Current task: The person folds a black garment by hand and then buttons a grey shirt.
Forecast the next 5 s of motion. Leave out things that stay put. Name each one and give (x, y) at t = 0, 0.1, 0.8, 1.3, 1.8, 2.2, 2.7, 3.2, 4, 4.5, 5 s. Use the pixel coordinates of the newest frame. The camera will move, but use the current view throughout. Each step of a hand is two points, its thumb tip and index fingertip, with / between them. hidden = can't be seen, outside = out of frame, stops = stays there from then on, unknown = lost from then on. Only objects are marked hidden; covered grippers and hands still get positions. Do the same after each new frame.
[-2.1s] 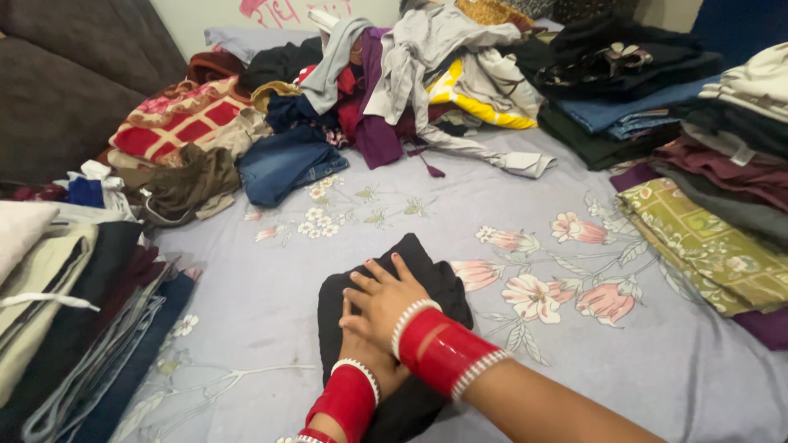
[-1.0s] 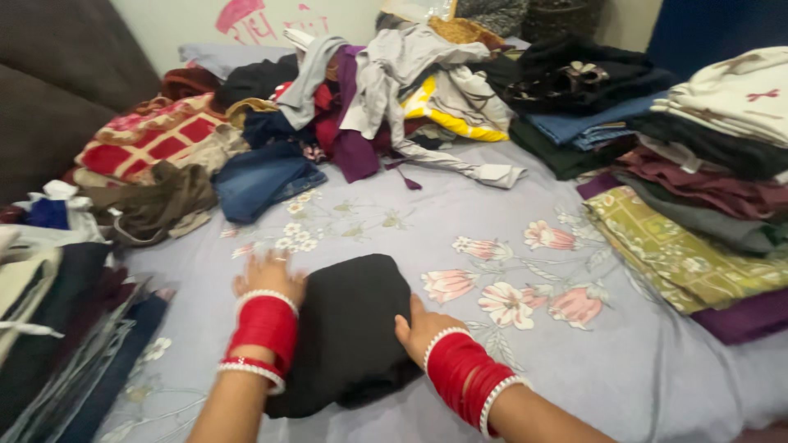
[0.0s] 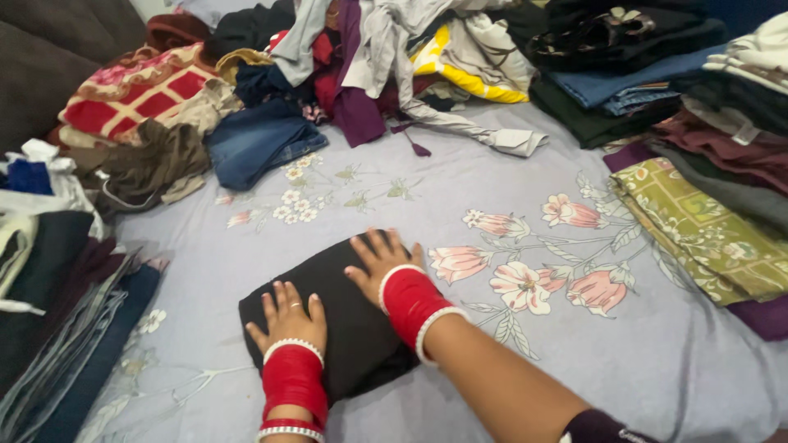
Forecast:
black garment: (339, 320) (343, 321) (306, 350) (142, 347) (130, 349) (168, 280) stops
light grey shirt: (400, 31) (400, 31) (400, 31) (400, 31) (400, 31) (400, 31) (400, 31) (400, 31) (400, 31) (405, 34) (418, 49)
left hand: (317, 297)/(286, 280) (313, 301)/(272, 293) (249, 338)/(244, 334) (130, 363)/(69, 413) (143, 367)/(25, 442) (170, 343)/(71, 355) (398, 253)/(360, 228) (402, 179)/(370, 165) (393, 87)/(383, 78) (377, 130)/(381, 123) (375, 190)/(380, 192)
right hand: (345, 272)/(354, 240) (354, 273)/(364, 236) (338, 280)/(340, 280) (162, 273)/(148, 247) (201, 270)/(206, 245) (405, 241)/(417, 213) (444, 233)/(460, 201) (430, 171)/(447, 147) (420, 137)/(435, 118) (423, 141)/(438, 122) (428, 194)/(442, 171)

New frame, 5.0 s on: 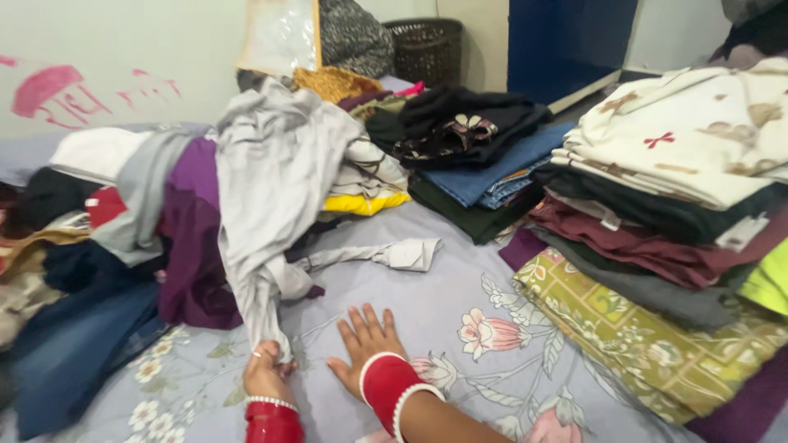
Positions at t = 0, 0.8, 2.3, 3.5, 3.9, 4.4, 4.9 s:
light grey shirt: (277, 185) (299, 419) hidden hidden outside outside outside
left hand: (265, 348)/(272, 351) outside outside unknown
right hand: (331, 361)/(343, 318) (324, 344)/(309, 359) outside unknown

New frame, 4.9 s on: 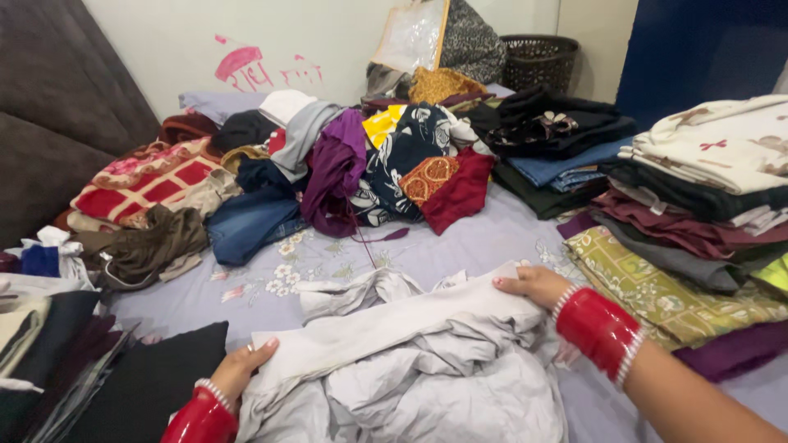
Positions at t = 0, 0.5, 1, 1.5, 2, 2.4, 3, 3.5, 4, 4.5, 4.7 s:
light grey shirt: (406, 369) (391, 345) (407, 373) (391, 386) (393, 376) (384, 330) (368, 337) (313, 277) (259, 280) (216, 266) (269, 219)
left hand: (272, 343)/(282, 351) (239, 314)/(247, 304) (275, 389)/(283, 384) (285, 385)/(285, 375) (340, 354)/(324, 309) (298, 251)/(309, 238) (343, 222)/(371, 237) (227, 142)/(245, 133) (167, 105)/(178, 79) (47, 151)/(51, 127) (126, 116)/(94, 99)
right hand: (499, 279)/(500, 289) (494, 242)/(481, 240) (509, 322)/(501, 311) (479, 300)/(473, 273) (419, 347)/(408, 331) (461, 273)/(460, 258) (392, 224)/(386, 208) (365, 367)/(350, 333) (324, 277)/(370, 213) (438, 140)/(439, 148) (484, 13)/(462, 22)

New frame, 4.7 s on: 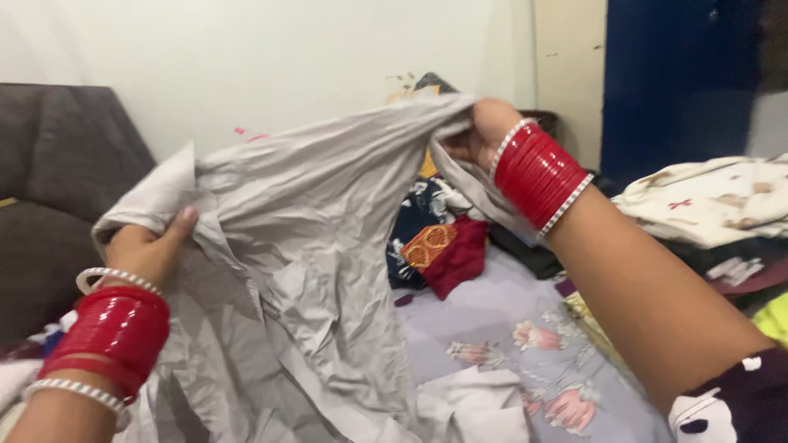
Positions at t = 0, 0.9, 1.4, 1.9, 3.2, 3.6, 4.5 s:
light grey shirt: (295, 283) (408, 326) (431, 366) (435, 378) (441, 401) (420, 404) (401, 375)
left hand: (188, 210)/(164, 198) (351, 261)/(351, 269) (430, 342)/(404, 323) (425, 349)/(398, 328) (410, 386)/(396, 372) (386, 381)/(380, 385) (256, 314)/(248, 300)
right hand: (458, 110)/(442, 118) (510, 228)/(511, 225) (478, 340)/(475, 318) (493, 393)/(479, 369) (512, 364)/(502, 340) (460, 362)/(461, 356) (400, 371)/(408, 336)

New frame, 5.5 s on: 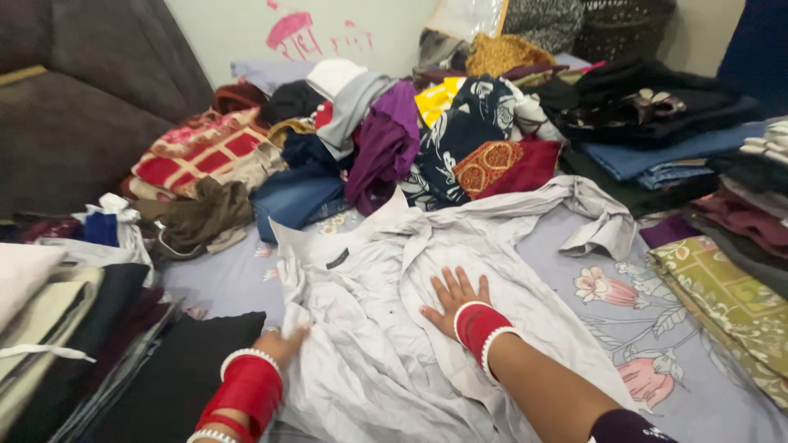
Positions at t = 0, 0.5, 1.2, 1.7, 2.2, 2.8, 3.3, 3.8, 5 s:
light grey shirt: (412, 320) (404, 326) (406, 317) (399, 309) (401, 310) (403, 321) (410, 329) (420, 344) (430, 346)
left hand: (304, 324)/(276, 333) (253, 361)/(232, 344) (373, 340)/(364, 345) (380, 345)/(375, 330) (376, 348)/(383, 322) (374, 357)/(374, 335) (326, 342)/(331, 329) (255, 374)/(249, 379) (279, 357)/(273, 341)
right hand: (422, 309)/(435, 275) (432, 331)/(440, 294) (435, 333)/(409, 329) (416, 331)/(388, 323) (418, 331)/(398, 319) (415, 340)/(408, 324) (415, 364)/(410, 332) outside (488, 395)/(482, 377)

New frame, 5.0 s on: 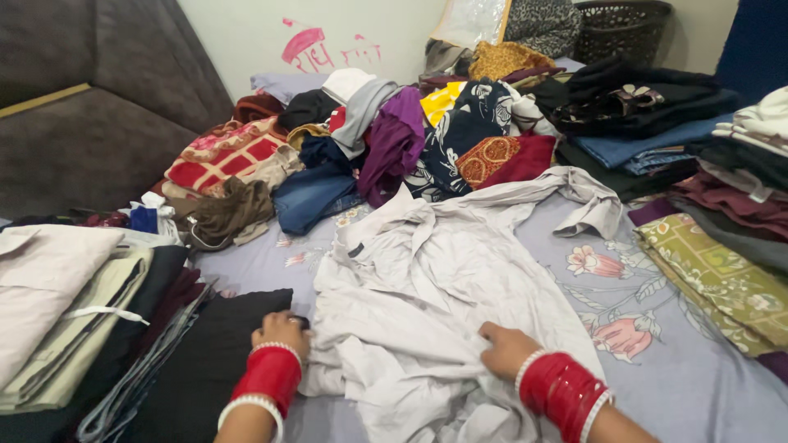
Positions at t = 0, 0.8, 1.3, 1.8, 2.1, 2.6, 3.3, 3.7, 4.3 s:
light grey shirt: (437, 314) (433, 294) (438, 306) (420, 296) (414, 303) (420, 300) (422, 286) (414, 281) (430, 263)
left hand: (307, 327)/(301, 315) (309, 259)/(285, 244) (279, 265)/(278, 236) (218, 231)/(220, 220) (234, 352)/(228, 339) (327, 277)/(315, 262) (345, 281)/(331, 273) (345, 275)/(334, 269) (325, 190)/(327, 197)
right hand: (488, 351)/(483, 338) (421, 364)/(418, 314) (467, 332)/(461, 300) (462, 330)/(459, 294) (444, 353)/(442, 332) (470, 278)/(479, 252) (454, 228)/(458, 199) (462, 220)/(473, 235) (507, 172)/(512, 166)

